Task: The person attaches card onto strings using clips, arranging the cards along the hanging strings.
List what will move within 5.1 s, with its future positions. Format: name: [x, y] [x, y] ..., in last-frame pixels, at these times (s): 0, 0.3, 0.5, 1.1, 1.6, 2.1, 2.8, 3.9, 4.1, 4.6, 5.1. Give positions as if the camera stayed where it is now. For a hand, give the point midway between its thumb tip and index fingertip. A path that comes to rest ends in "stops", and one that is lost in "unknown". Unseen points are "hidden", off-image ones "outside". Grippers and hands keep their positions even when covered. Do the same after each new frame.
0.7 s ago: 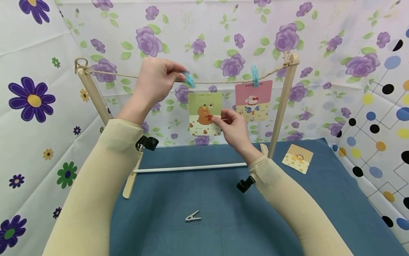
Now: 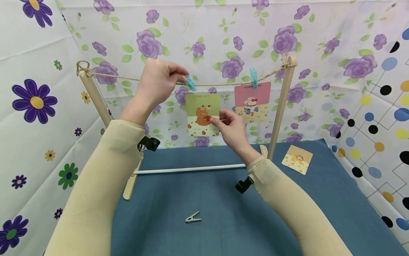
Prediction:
light blue clip: [190, 83] [191, 84] [190, 85] [192, 87] [193, 89] [194, 90] [193, 92] stops
left hand: [184, 76] [183, 77] [183, 78] [185, 79] [187, 81] [189, 83] [190, 85] stops

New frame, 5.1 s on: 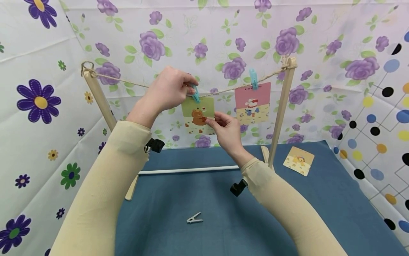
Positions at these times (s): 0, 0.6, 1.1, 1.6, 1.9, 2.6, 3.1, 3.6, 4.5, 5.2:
left hand: [192, 88] [196, 90] [197, 90] [199, 87] [198, 86] [192, 85] [189, 88] [186, 102] [189, 146] [197, 174]
right hand: [205, 117] [205, 117] [206, 119] [207, 120] [209, 120] [218, 130] [226, 138] [231, 143] [244, 154] [257, 164]

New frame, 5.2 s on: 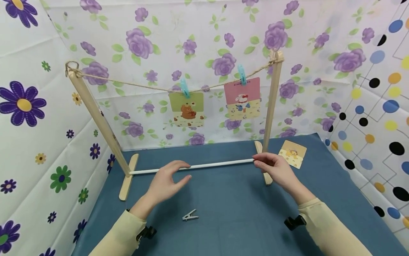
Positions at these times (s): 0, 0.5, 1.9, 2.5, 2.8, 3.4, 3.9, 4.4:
left hand: [190, 171] [194, 192] [197, 211] [197, 213] stops
right hand: [250, 159] [261, 162] [290, 155] [289, 156] [293, 153] stops

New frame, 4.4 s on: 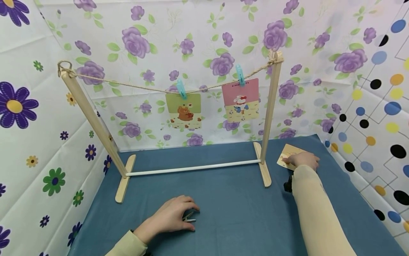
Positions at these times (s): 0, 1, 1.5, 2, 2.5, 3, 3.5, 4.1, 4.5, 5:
pale grey clip: [189, 218] [189, 218] [189, 217] [189, 217] [188, 216] [188, 215] [186, 213] [186, 211] stops
yellow-orange cartoon card: [291, 156] [292, 157] [293, 157] [292, 159] [293, 160] [295, 160] [295, 161] [298, 162] [298, 164] [299, 166]
left hand: [196, 217] [194, 216] [194, 215] [193, 215] [192, 214] [190, 211] [190, 209] [190, 209] [189, 207] [187, 206]
right hand: [294, 157] [294, 157] [294, 158] [294, 158] [295, 159] [294, 160] [298, 159] [303, 160] stops

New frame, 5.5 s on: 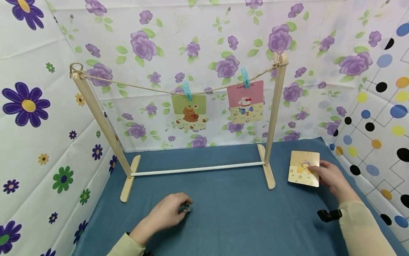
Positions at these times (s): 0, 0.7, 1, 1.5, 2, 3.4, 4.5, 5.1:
pale grey clip: [186, 208] [187, 205] [186, 201] [183, 193] [176, 185] [164, 171] [152, 153] [148, 142]
yellow-orange cartoon card: [304, 169] [304, 165] [301, 166] [296, 166] [286, 169] [250, 172] [221, 165] [210, 162]
left hand: [188, 206] [186, 200] [184, 198] [180, 191] [172, 184] [162, 170] [150, 152] [147, 142]
right hand: [307, 162] [304, 161] [301, 162] [296, 161] [287, 164] [250, 166] [223, 159] [211, 157]

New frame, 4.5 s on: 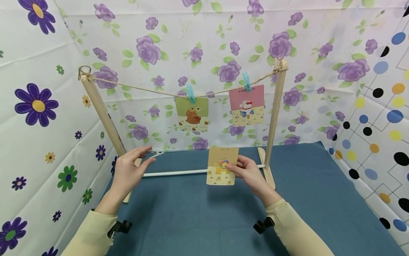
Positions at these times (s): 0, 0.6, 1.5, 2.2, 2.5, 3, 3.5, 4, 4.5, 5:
pale grey clip: [155, 154] [151, 143] [144, 132] [142, 123] [139, 121] [134, 116] [134, 111] [134, 108] [133, 106] [131, 103]
yellow-orange cartoon card: [222, 166] [211, 163] [194, 159] [183, 153] [179, 152] [175, 146] [168, 142] [165, 138] [161, 135] [158, 134]
left hand: [153, 153] [150, 143] [144, 130] [142, 123] [140, 121] [135, 115] [132, 108] [131, 106] [130, 103] [127, 98]
right hand: [224, 161] [213, 158] [196, 154] [185, 148] [182, 149] [178, 142] [171, 138] [168, 134] [165, 132] [163, 131]

